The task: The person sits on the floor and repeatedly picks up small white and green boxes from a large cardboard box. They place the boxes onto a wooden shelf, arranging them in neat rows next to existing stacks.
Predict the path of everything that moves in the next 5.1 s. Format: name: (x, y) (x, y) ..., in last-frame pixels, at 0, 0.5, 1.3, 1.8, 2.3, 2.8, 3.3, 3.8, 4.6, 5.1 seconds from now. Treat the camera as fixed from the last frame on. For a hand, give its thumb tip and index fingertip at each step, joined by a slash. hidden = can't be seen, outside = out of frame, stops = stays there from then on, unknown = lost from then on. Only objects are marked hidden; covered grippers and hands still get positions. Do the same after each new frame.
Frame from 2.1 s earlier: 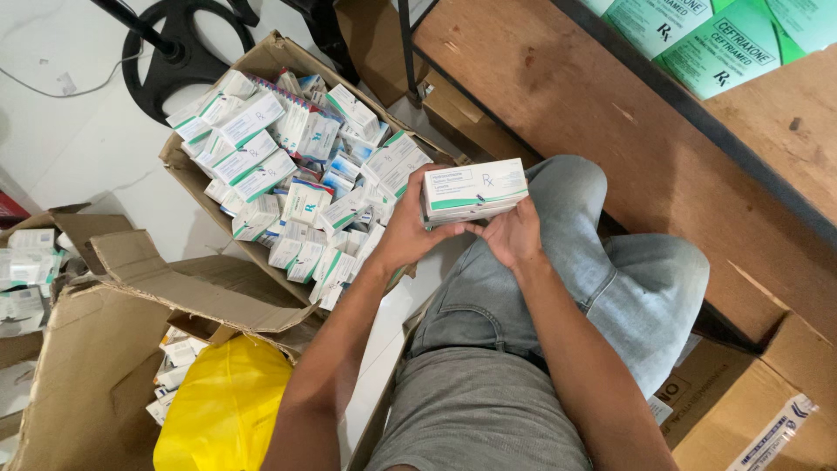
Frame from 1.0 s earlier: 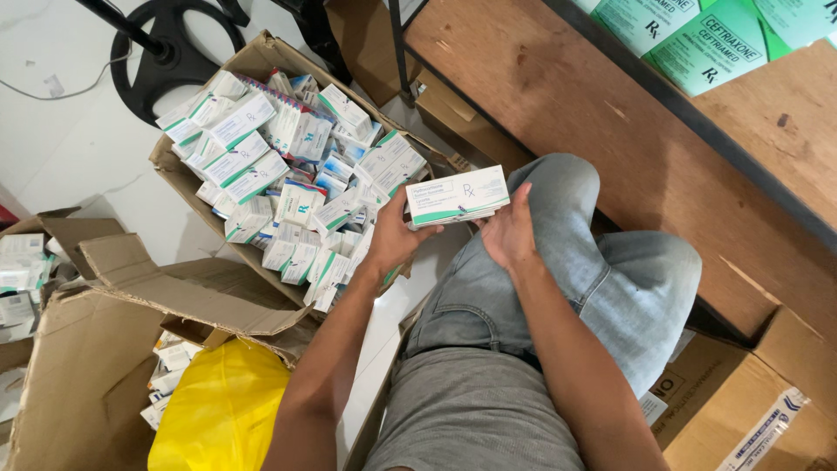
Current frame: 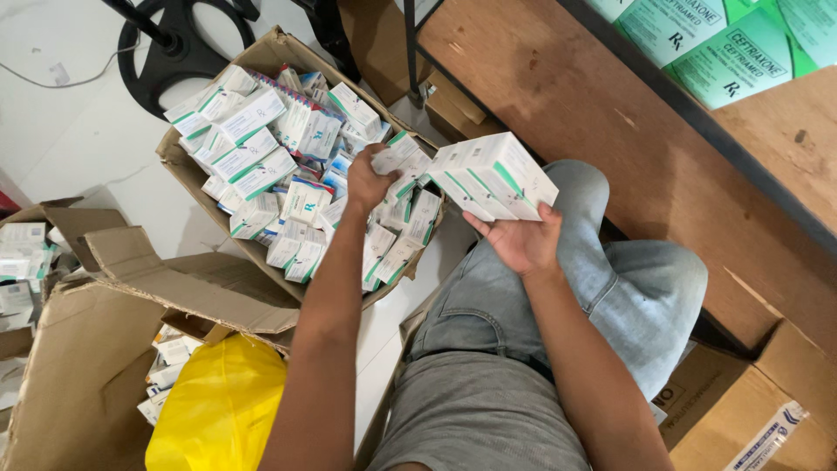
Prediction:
white and green medicine box: (515, 174) (515, 170) (516, 172) (517, 173) (515, 173) (505, 175) (483, 199) (471, 203) (470, 243) outside
white and green medicine box: (484, 182) (487, 183) (490, 181) (488, 184) (485, 181) (474, 184) (472, 208) (463, 211) (439, 241) (661, 227)
white and green medicine box: (459, 187) (461, 188) (463, 188) (461, 189) (459, 188) (449, 190) (466, 217) (463, 221) hidden hidden
white and green medicine box: (398, 156) (395, 161) (389, 168) (394, 164) (391, 169) (392, 156) (495, 180) (480, 181) (476, 222) outside
left hand: (400, 175)/(381, 147) (396, 184)/(368, 174) (402, 193)/(379, 166) (411, 207)/(401, 182) (407, 214)/(396, 202) (383, 186)/(372, 158) (466, 203)/(473, 148) (399, 135)/(431, 126) (413, 200)/(451, 193) (779, 145)/(781, 143)
right hand: (544, 204)/(499, 172) (545, 203)/(500, 173) (543, 203)/(500, 173) (542, 203)/(499, 175) (539, 204)/(495, 176) (532, 206)/(492, 178) (515, 216)/(484, 187) (507, 219)/(478, 195) (519, 257)/(499, 221) outside

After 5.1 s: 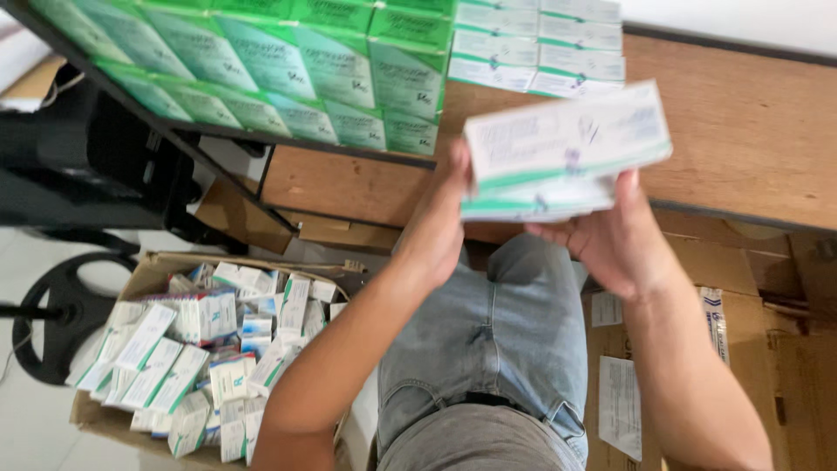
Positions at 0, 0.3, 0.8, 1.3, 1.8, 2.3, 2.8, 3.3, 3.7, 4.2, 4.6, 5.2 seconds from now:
white and green medicine box: (539, 199) (647, 79) (597, 73) (668, 54) outside outside outside outside stops
white and green medicine box: (536, 213) (537, 146) (513, 147) (523, 136) (523, 136) (523, 136) (523, 136) (523, 136) (523, 136) (523, 136) (523, 136) (542, 110)
white and green medicine box: hidden (531, 163) (506, 160) (525, 153) (525, 153) (525, 153) (525, 153) (525, 153) (525, 153) (525, 153) (525, 153) (542, 129)
white and green medicine box: (566, 137) (603, 39) (582, 45) (614, 57) outside outside outside outside outside stops
green Ceftriaxone box: (408, 65) (408, 65) (408, 65) (408, 65) (408, 65) (408, 65) (408, 65) (408, 65) (423, 54) (445, 40) (428, 46) (422, 56)
left hand: (450, 157)/(485, 143) (495, 39)/(536, 50) (495, 51)/(492, 63) (518, 90)/(507, 61) (505, 51)/(510, 17) outside outside outside (567, 4)/outside outside (616, 15)/outside (523, 138)/(532, 62)
right hand: (635, 176)/(556, 147) (641, 76)/(569, 89) (588, 89)/(571, 95) (598, 111)/(613, 34) (676, 51)/(722, 2) outside outside outside (567, 82)/(579, 35) (450, 100)/(448, 53) (434, 73)/(422, 22) (578, 119)/(587, 62)

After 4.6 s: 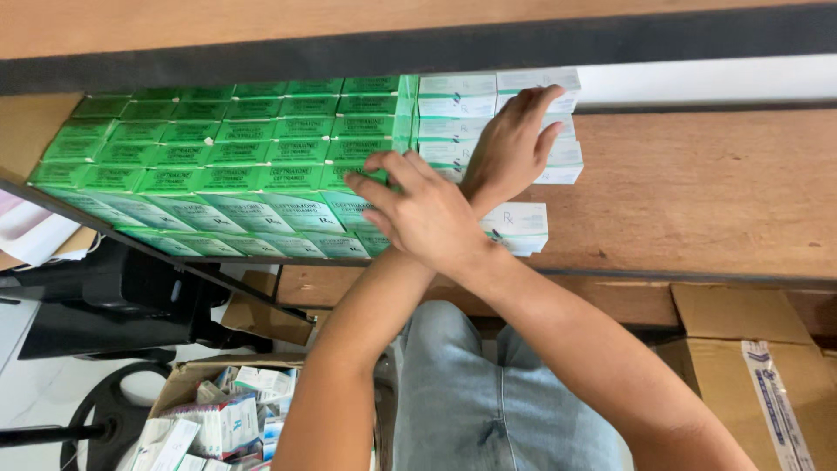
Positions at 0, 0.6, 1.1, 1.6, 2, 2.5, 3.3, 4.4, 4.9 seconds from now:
white and green medicine box: (514, 224) (514, 195) (610, 129) (565, 97) (551, 95) (553, 96) (550, 98) hidden hidden
white and green medicine box: (515, 249) (510, 221) (490, 170) (485, 103) (474, 101) (471, 103) (462, 105) hidden hidden
left hand: (559, 122)/(558, 87) (488, 237)/(487, 163) (458, 185)/(466, 148) (479, 101)/(480, 79) (476, 100)/(469, 67) (478, 109)/(470, 76) (489, 180)/(484, 139) (306, 470)/(283, 459) outside
right hand: (367, 211)/(346, 172) (533, 226)/(535, 170) (635, 157)/(655, 105) (592, 113)/(605, 70) (566, 102)/(607, 64) (571, 104)/(591, 67) (547, 183)/(548, 136) (358, 411)/(352, 388) (357, 416)/(352, 396)

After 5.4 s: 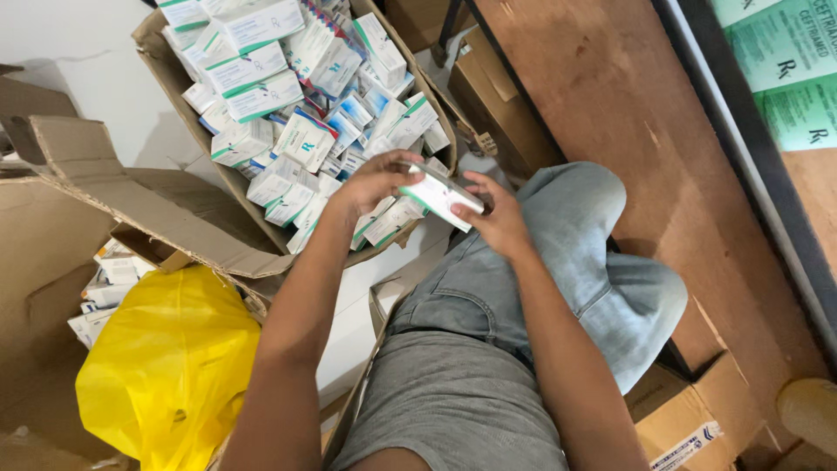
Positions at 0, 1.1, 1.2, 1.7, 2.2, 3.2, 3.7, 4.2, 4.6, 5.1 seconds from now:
white and green medicine box: (442, 195) (513, 173) (511, 179) (497, 177) (501, 181) (493, 187) (511, 198) outside outside outside
white and green medicine box: hidden (480, 182) (477, 186) (464, 195) (470, 212) (474, 214) (483, 219) (821, 326) outside outside
left hand: (420, 179)/(421, 165) (483, 201)/(458, 197) (472, 192)/(449, 200) (467, 195)/(461, 176) (486, 216)/(480, 184) (488, 211)/(477, 183) (485, 219)/(482, 190) (746, 308)/(797, 227) (811, 236)/outside (828, 209)/outside
right hand: (455, 212)/(464, 181) (512, 198)/(509, 170) (508, 205)/(509, 171) (497, 210)/(514, 171) (500, 216)/(518, 175) (513, 211)/(512, 177) (511, 241)/(525, 194) (789, 349)/outside outside outside

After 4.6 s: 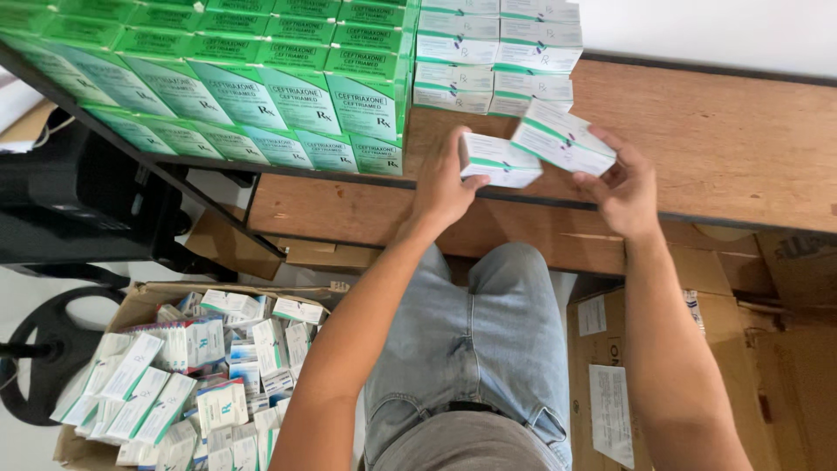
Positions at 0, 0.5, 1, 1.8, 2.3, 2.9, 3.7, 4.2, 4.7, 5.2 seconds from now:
white and green medicine box: (564, 139) (561, 144) (536, 118) (534, 114) (541, 114) hidden hidden hidden hidden hidden
white and green medicine box: (500, 161) (473, 136) (455, 111) (455, 104) (456, 105) hidden hidden hidden hidden hidden
white and green medicine box: hidden hidden hidden hidden hidden (282, 444) (282, 444) (274, 426) (276, 371) (297, 347)
left hand: (488, 179)/(465, 129) (491, 153)/(500, 130) (474, 128)/(480, 107) (447, 152)/(444, 106) (468, 203)/(482, 160) (359, 386)/(334, 360) (316, 439)/(289, 431) (314, 432)/(287, 431) (326, 380)/(302, 371) (342, 364)/(322, 348)
right hand: (574, 177)/(589, 133) (575, 162)/(573, 129) (539, 149)/(530, 109) (557, 141)/(574, 110) (568, 144)/(582, 110) (347, 362)/(326, 348) (345, 350)/(332, 333) (344, 348)/(331, 332) (334, 362)/(325, 317) (339, 329)/(344, 296)

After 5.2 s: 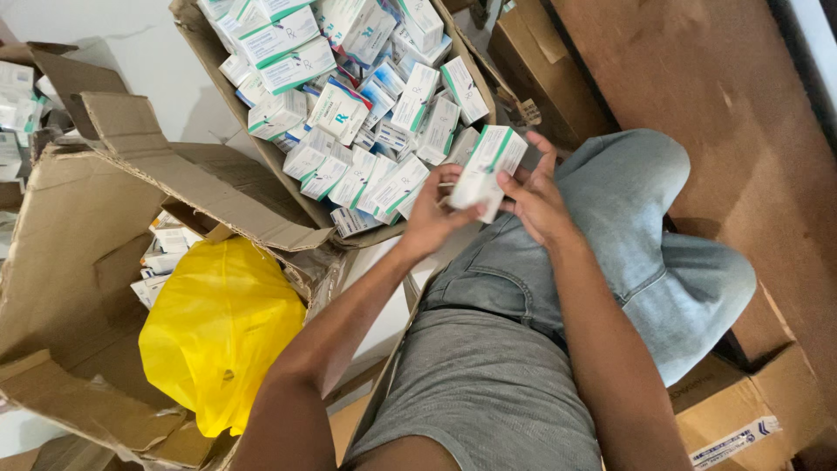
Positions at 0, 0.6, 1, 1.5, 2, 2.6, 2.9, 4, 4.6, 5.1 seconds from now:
white and green medicine box: (488, 171) (524, 152) (528, 157) (522, 152) (479, 180) (472, 181) (474, 176) (484, 169) (520, 143) (489, 194)
white and green medicine box: (399, 186) (399, 186) (402, 179) (418, 162) (419, 181) (443, 199) (445, 192) (457, 185) (451, 165) (471, 168)
left hand: (481, 213)/(468, 174) (401, 211)/(372, 184) (402, 211)/(374, 185) (412, 177)/(405, 160) (411, 163)/(420, 156) (414, 151)/(436, 162) (410, 142)/(440, 164) (426, 134)/(443, 152) (417, 139)/(434, 148) (420, 143)/(441, 155)
right hand: (502, 175)/(525, 141) (519, 160)/(518, 144) (521, 161)/(525, 143) (506, 189)/(530, 139) (493, 204)/(495, 159) (502, 190)/(504, 150) (502, 181)/(502, 152) (505, 173)/(506, 148) (545, 157)/(534, 148) (510, 200)/(525, 147)

